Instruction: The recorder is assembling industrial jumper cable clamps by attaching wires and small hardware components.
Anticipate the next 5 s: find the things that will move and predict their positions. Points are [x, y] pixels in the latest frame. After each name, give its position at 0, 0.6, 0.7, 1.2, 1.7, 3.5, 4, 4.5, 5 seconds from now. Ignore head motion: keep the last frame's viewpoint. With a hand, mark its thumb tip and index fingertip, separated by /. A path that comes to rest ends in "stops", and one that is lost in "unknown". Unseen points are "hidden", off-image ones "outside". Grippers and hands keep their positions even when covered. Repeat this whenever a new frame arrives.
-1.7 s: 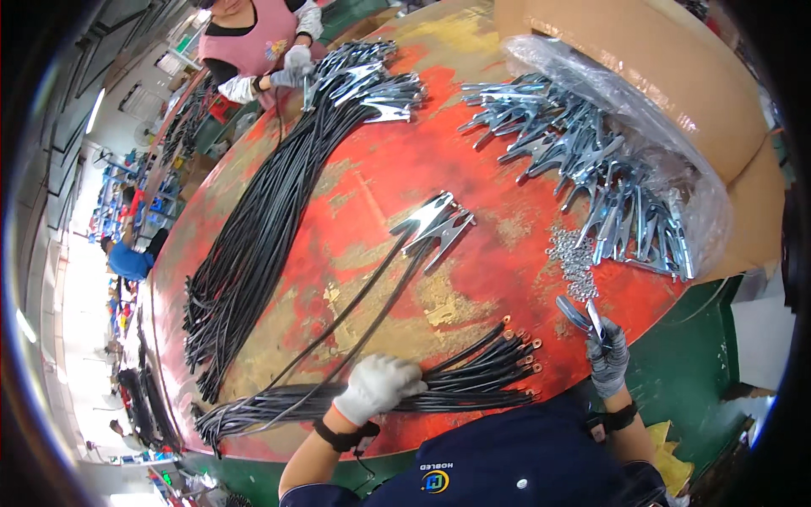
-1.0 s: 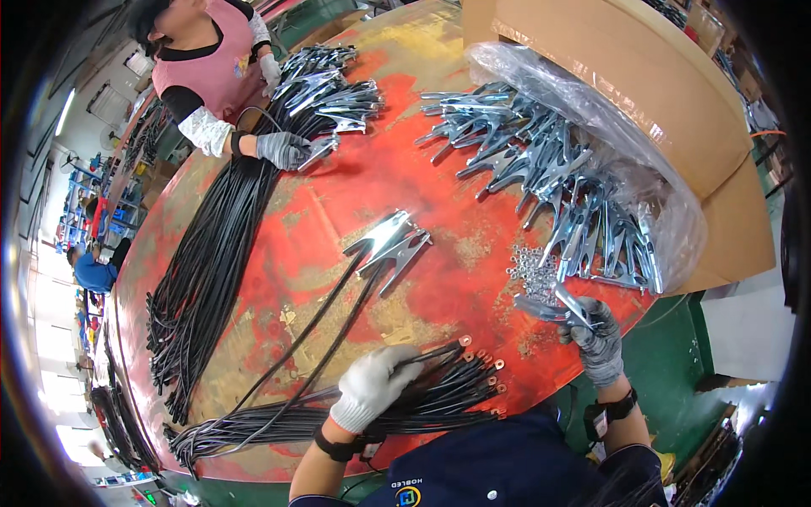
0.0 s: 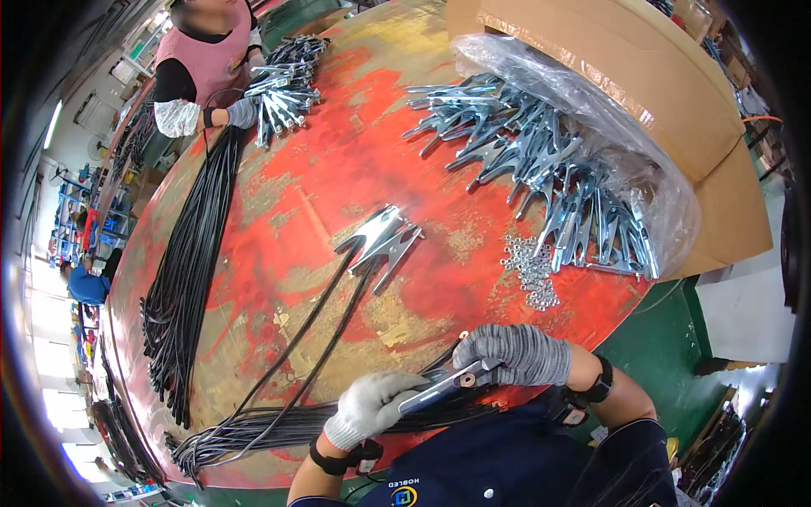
silver metal spring clamp: [450, 385] [440, 390] [443, 391] [444, 395] [435, 405] [441, 321] stops
black cable with copper lug: [317, 412] [309, 411] [311, 412] [313, 410] [320, 411] [332, 383] stops
small steel nut: hidden hidden hidden hidden hidden hidden [506, 250] [471, 304] [467, 305]
left hand: [409, 393]/[420, 377] [413, 406]/[418, 388] [418, 408]/[421, 391] [413, 412]/[420, 393] [419, 415]/[426, 397] [430, 332]/[447, 310] [437, 335]/[463, 307] stops
right hand: [471, 387]/[459, 365] [455, 387]/[446, 367] [458, 387]/[448, 368] [465, 393]/[448, 376] [461, 398]/[445, 385] [484, 291]/[479, 273] [505, 269]/[506, 262] [475, 307]/[483, 296] [471, 316]/[477, 302]

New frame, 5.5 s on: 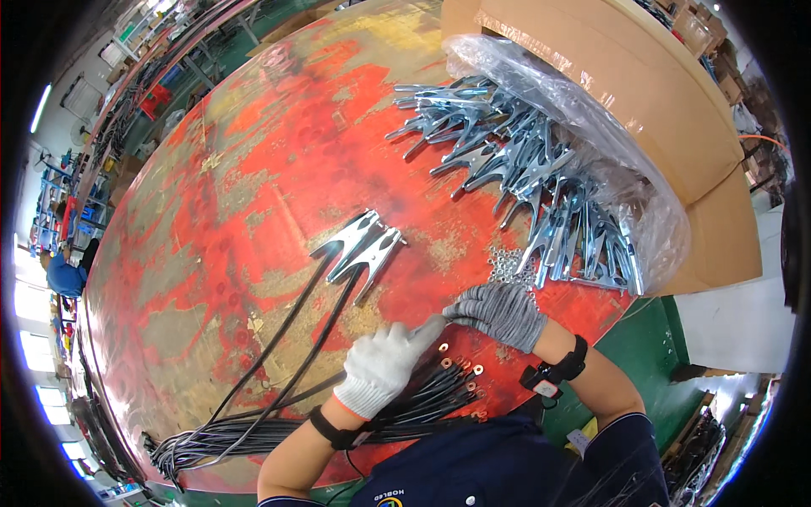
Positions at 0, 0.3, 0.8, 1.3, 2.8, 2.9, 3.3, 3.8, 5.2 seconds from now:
silver metal spring clamp: [427, 333] [428, 333] [429, 325] [390, 261] [347, 227] stops
silver metal spring clamp: hidden hidden hidden hidden [629, 244] [629, 263] [628, 267] [637, 284] [499, 351]
black cable with copper lug: [310, 390] [311, 392] [307, 390] [273, 396] hidden hidden [279, 355] stops
left hand: [413, 346]/[435, 321] [416, 347]/[437, 319] [414, 343]/[435, 315] [389, 287]/[372, 254] [345, 253]/[315, 205] [345, 278]/[319, 228] [337, 389]/[322, 361] [337, 427]/[342, 410] [391, 389]/[392, 376]
right hand: [454, 326]/[451, 310] [451, 324]/[456, 308] [469, 340]/[456, 305] [473, 345]/[466, 325] [621, 264]/[626, 252] [625, 296]/[631, 282] [614, 305]/[618, 295] [653, 335]/[658, 313] [519, 364]/[526, 338]

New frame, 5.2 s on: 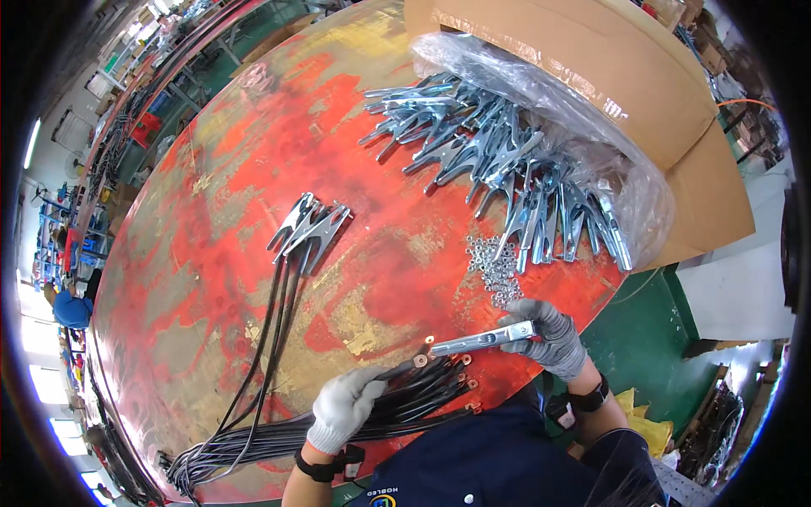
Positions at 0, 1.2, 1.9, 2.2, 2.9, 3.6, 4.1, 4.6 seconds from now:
silver metal spring clamp: [484, 338] [417, 393] [396, 395] [386, 391] [383, 388] [398, 337] stops
black cable with copper lug: [310, 416] [294, 427] [286, 427] [287, 428] [288, 426] [290, 399] [293, 394] [295, 394]
small steel nut: hidden hidden hidden hidden hidden hidden [500, 300] [428, 318]
left hand: [380, 384]/[381, 372] [387, 411]/[391, 397] [372, 416]/[378, 396] [369, 413]/[372, 396] [370, 413]/[373, 389] [386, 350]/[398, 328] [391, 347]/[403, 325] [394, 347]/[407, 322]
right hand: [506, 351]/[509, 323] [442, 392]/[419, 367] [422, 389]/[402, 370] [418, 380]/[395, 366] [414, 349]/[393, 353] [431, 322]/[422, 309] [498, 318]/[501, 305] [439, 326]/[442, 311]

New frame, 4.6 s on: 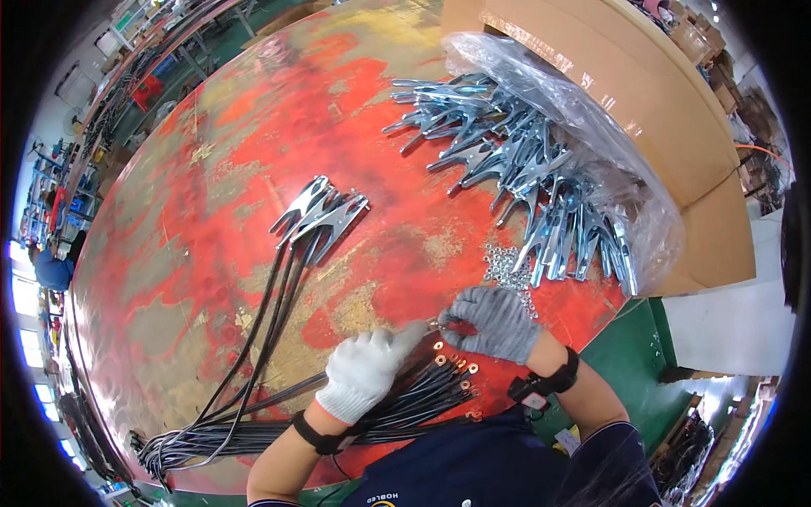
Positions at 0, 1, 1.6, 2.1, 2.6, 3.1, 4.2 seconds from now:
silver metal spring clamp: [411, 337] [408, 338] [408, 338] [410, 338] [409, 334] [360, 225] [350, 232]
black cable with copper lug: [290, 392] [289, 392] [289, 392] [289, 391] [287, 390] [249, 361] [258, 357]
left hand: [400, 349]/[417, 325] [403, 349]/[417, 325] [399, 350]/[417, 323] [402, 350]/[419, 325] [401, 350]/[414, 323] [356, 241]/[354, 213] [372, 409]/[367, 393]
right hand: [450, 332]/[454, 316] [434, 333]/[439, 318] [435, 330]/[435, 314] [429, 343]/[434, 316] [458, 345]/[452, 326] [474, 345]/[464, 330] [606, 216]/[607, 194]

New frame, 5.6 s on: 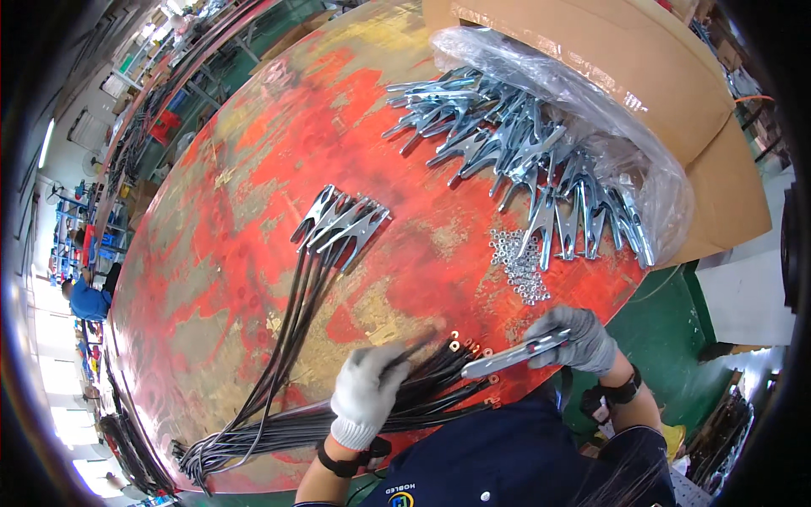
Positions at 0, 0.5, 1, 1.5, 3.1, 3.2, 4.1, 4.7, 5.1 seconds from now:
silver metal spring clamp: [517, 352] [468, 368] [447, 376] [439, 399] [420, 351] [430, 330] [442, 325] stops
black cable with copper lug: [319, 406] [322, 414] [323, 412] [324, 418] [308, 408] [306, 389] [318, 389] [325, 386] [327, 384]
small steel nut: hidden hidden hidden hidden hidden hidden [528, 311] [466, 316] [463, 318]
left hand: [405, 370]/[399, 353] [406, 378]/[413, 363] [405, 397]/[420, 375] [420, 410]/[426, 390] [405, 381]/[398, 349] [414, 355]/[412, 322] [428, 343]/[442, 321] [432, 342]/[451, 321] [428, 341]/[451, 320]
right hand: [542, 363]/[538, 328] [489, 373]/[482, 350] [465, 378]/[454, 357] [452, 396]/[435, 381] [464, 323]/[441, 326] [464, 311]/[445, 311] [529, 322]/[530, 311] [472, 324]/[476, 309] [466, 331]/[473, 316]

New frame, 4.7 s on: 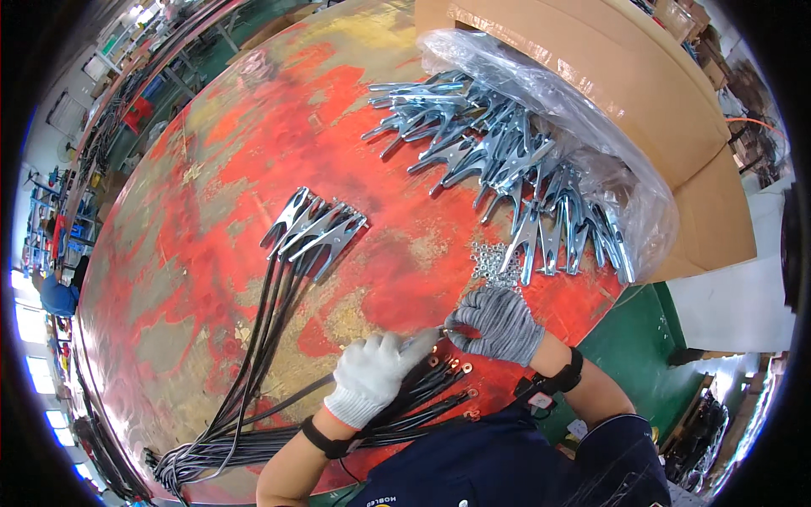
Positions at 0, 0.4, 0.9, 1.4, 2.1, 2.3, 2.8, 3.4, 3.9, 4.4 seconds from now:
silver metal spring clamp: [421, 343] [422, 343] [423, 342] [419, 328] [346, 258] stops
silver metal spring clamp: hidden hidden hidden hidden hidden hidden [568, 198] [558, 291] [444, 389] [478, 366]
black cable with copper lug: [297, 395] [299, 394] [298, 397] [291, 394] [263, 377] stops
left hand: [410, 356]/[430, 334] [406, 354]/[430, 334] [412, 357]/[429, 336] [408, 347]/[422, 324] [352, 325]/[333, 285] [366, 416]/[361, 394] [289, 431]/[291, 418] [378, 382]/[382, 366] [380, 401]/[383, 385] [382, 401]/[385, 386]
right hand: [452, 337]/[456, 322] [446, 345]/[453, 329] [469, 373]/[454, 335] [492, 341]/[483, 324] [555, 213]/[545, 207] [587, 211]/[578, 205] [574, 222]/[563, 216] [578, 309]/[567, 280] [473, 388]/[460, 371] [504, 369]/[502, 340]

